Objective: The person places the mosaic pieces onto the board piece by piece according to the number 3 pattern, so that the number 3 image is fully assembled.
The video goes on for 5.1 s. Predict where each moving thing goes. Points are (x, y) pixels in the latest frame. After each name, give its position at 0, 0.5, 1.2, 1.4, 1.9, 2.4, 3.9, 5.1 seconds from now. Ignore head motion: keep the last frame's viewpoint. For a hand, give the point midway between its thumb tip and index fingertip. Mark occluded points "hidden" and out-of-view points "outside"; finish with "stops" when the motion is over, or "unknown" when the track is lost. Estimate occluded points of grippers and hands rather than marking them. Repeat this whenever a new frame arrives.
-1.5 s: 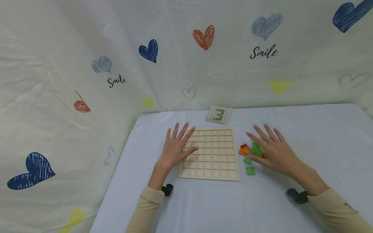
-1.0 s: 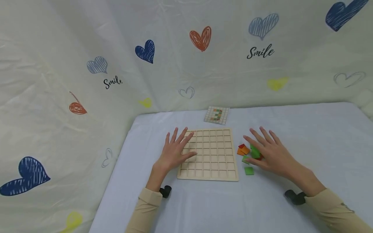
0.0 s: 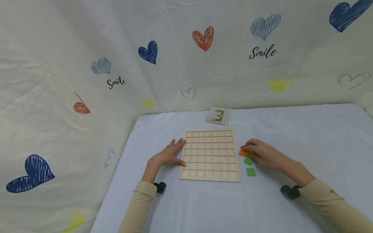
orange square tile: (247, 151) (247, 152) (239, 147) (234, 144) (225, 140) (217, 137) (205, 139) (205, 139)
right hand: (252, 154) (252, 155) (245, 147) (240, 145) (231, 141) (223, 137) (211, 140) (231, 143)

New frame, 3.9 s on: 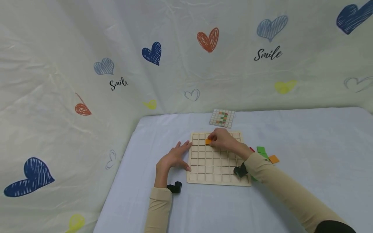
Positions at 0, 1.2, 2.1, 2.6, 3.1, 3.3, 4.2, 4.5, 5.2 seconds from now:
green square tile: (261, 150) hidden hidden (261, 149) (260, 149) (259, 148) (241, 142) (234, 141) (224, 140)
right hand: (215, 142) (236, 146) (258, 149) (265, 150) (263, 149) (262, 146) (248, 143) (241, 141) (230, 140)

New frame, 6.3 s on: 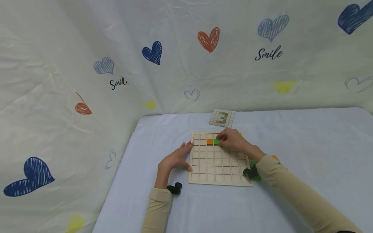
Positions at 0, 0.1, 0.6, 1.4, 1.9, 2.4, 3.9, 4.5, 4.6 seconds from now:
red quarter-circle tile: hidden hidden hidden (251, 150) (251, 149) (250, 148) (241, 139) (230, 141) (228, 141)
right hand: (223, 142) (224, 142) (236, 142) (257, 149) (258, 150) (255, 149) (244, 141) (233, 140) (232, 139)

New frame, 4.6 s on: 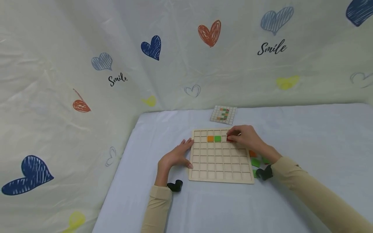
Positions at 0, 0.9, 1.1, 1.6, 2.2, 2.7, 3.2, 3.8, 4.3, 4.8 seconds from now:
green square tile: (269, 160) (269, 160) (269, 160) (269, 160) (269, 160) (269, 160) (269, 160) (266, 155) (263, 148) (257, 145)
right hand: (233, 137) (228, 137) (229, 137) (234, 137) (245, 144) (256, 144) (270, 154) (271, 156) (269, 147) (264, 144)

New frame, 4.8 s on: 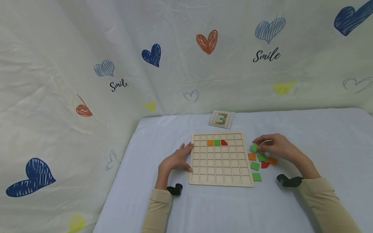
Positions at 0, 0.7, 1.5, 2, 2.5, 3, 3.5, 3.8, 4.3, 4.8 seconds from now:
green square tile: (254, 148) (248, 146) (238, 146) (230, 146) (226, 148) stops
right hand: (260, 147) (256, 147) (244, 147) (236, 147) (232, 148) (231, 149) (231, 149) (232, 147) (239, 147) (251, 152)

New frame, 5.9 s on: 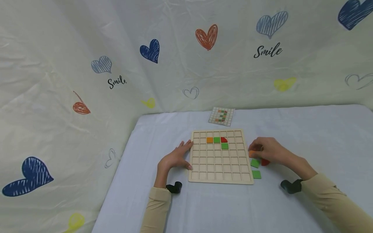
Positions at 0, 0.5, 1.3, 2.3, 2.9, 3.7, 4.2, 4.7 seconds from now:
orange square tile: (252, 153) (253, 152) (251, 149) (241, 148) (235, 150) (228, 152) stops
right hand: (255, 154) (256, 150) (257, 149) (247, 149) (241, 151) (234, 153) stops

